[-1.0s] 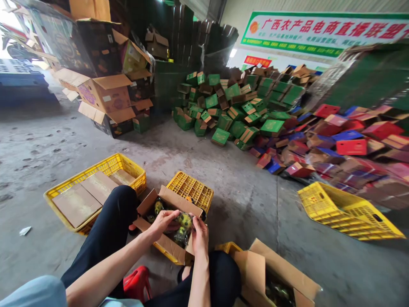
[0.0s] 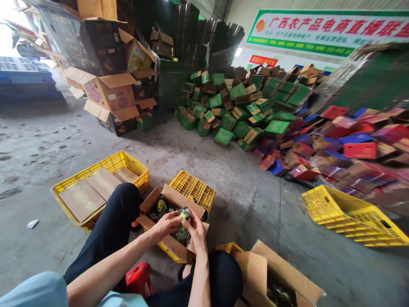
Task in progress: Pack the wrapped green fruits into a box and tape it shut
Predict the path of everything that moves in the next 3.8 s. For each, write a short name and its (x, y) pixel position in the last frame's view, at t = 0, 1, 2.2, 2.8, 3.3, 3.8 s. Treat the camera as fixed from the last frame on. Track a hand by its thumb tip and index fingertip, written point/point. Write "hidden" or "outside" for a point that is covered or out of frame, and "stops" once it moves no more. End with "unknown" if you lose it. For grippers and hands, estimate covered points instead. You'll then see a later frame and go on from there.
green fruit in clear plastic wrap: hidden hidden (175, 218) (184, 216) (183, 218) (182, 219)
left hand: (182, 217)/(183, 212) (171, 214)/(172, 209) (172, 213)/(172, 214) (176, 210)/(177, 209) (178, 217)/(174, 214) (175, 208)/(172, 214)
right hand: (185, 220)/(189, 207) (194, 220)/(192, 218) (192, 217)/(191, 215) (193, 217)/(190, 218) (194, 217)/(191, 214) unknown

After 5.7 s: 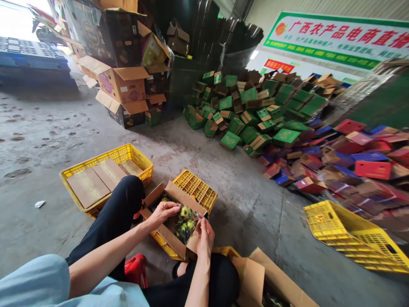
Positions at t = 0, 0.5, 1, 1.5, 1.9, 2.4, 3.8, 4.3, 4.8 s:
left hand: (181, 209)/(181, 212) (181, 209)/(182, 208) (182, 224)/(185, 203) (182, 212)/(183, 210) (182, 217)/(184, 206) (183, 214)/(184, 212) (184, 216)/(187, 212) (184, 216)/(186, 210) (184, 214)/(186, 208)

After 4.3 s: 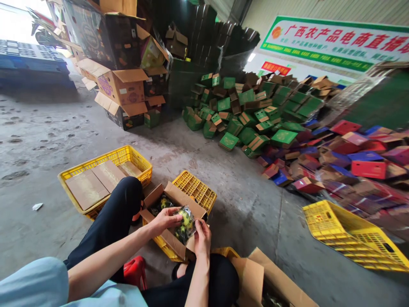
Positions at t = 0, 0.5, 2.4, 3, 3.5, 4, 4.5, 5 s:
green fruit in clear plastic wrap: hidden hidden hidden hidden (174, 207) (182, 213) (184, 220) (183, 221)
left hand: (183, 217)/(186, 210) (183, 215)/(186, 208) (174, 204)/(173, 200) (179, 216)/(180, 218) (174, 205)/(174, 206) (180, 203)/(176, 207) (182, 206)/(184, 210) (181, 204)/(183, 208)

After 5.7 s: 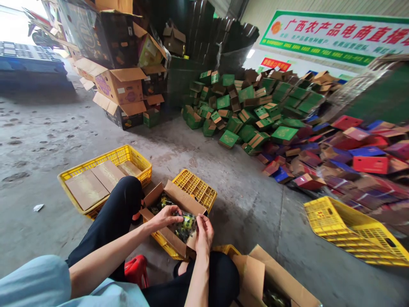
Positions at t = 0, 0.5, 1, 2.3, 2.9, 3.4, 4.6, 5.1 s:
green fruit in clear plastic wrap: (188, 222) (188, 219) (186, 217) (188, 217) (186, 215) (187, 215) (183, 216) (182, 214)
left hand: (184, 218)/(181, 216) (185, 215)/(178, 215) (184, 214)/(183, 207) (183, 224)/(188, 205) (181, 207)/(181, 214) (182, 211)/(182, 212) (163, 213)/(169, 208) (165, 209)/(168, 207)
right hand: (199, 216)/(198, 215) (191, 218)/(196, 206) unknown

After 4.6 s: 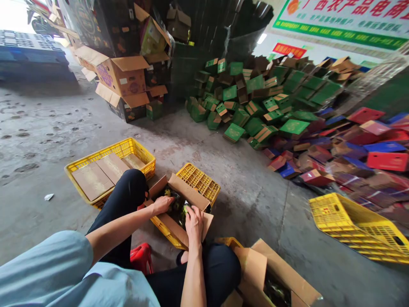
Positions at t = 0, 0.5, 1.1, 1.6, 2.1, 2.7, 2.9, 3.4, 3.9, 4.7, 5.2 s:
green fruit in clear plastic wrap: hidden hidden (183, 201) (184, 209) (189, 214) (187, 212) (188, 212) (189, 210) (190, 213) (192, 209) (192, 207)
left hand: (167, 205)/(173, 201) (169, 202)/(171, 200) (180, 191)/(176, 196) (185, 205)/(184, 199) (184, 204)/(184, 209) (183, 202)/(182, 206) (184, 203)/(185, 205) (183, 207)/(184, 203) (187, 207)/(189, 211) (178, 198)/(177, 197) (175, 207)/(177, 201)
right hand: (189, 212)/(185, 205) (187, 212)/(186, 205) (194, 209)/(188, 205) (192, 210)/(190, 208) (201, 210)/(200, 207) (197, 210)/(195, 209) (198, 210)/(196, 210) (200, 210)/(198, 202) (200, 210)/(196, 213) (205, 211)/(205, 212) (205, 211)/(205, 212)

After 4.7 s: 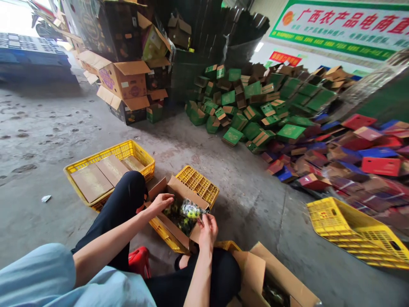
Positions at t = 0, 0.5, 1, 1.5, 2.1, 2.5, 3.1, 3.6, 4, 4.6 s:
green fruit in clear plastic wrap: (191, 211) (191, 210) (191, 212) (193, 212) (201, 209) (202, 209) (192, 217) hidden hidden hidden
green fruit in clear plastic wrap: hidden hidden hidden (173, 206) (173, 207) (173, 205) (175, 203) (187, 213) (189, 213) (191, 213)
left hand: (177, 200)/(176, 199) (174, 210)/(176, 203) (169, 212)/(172, 208) (168, 210)/(169, 210) (171, 197)/(167, 199) (171, 196)/(167, 198) (173, 195)/(169, 198) (184, 203)/(180, 206) (184, 203)/(180, 207) (185, 212)/(188, 205)
right hand: (204, 214)/(204, 215) (204, 213)/(204, 215) (205, 213)/(205, 215) (206, 213)/(206, 214) (208, 217)/(209, 213) (208, 216)/(209, 216) (204, 216)/(201, 216) (197, 212)/(196, 210) (201, 212)/(199, 211) (203, 213)/(202, 210)

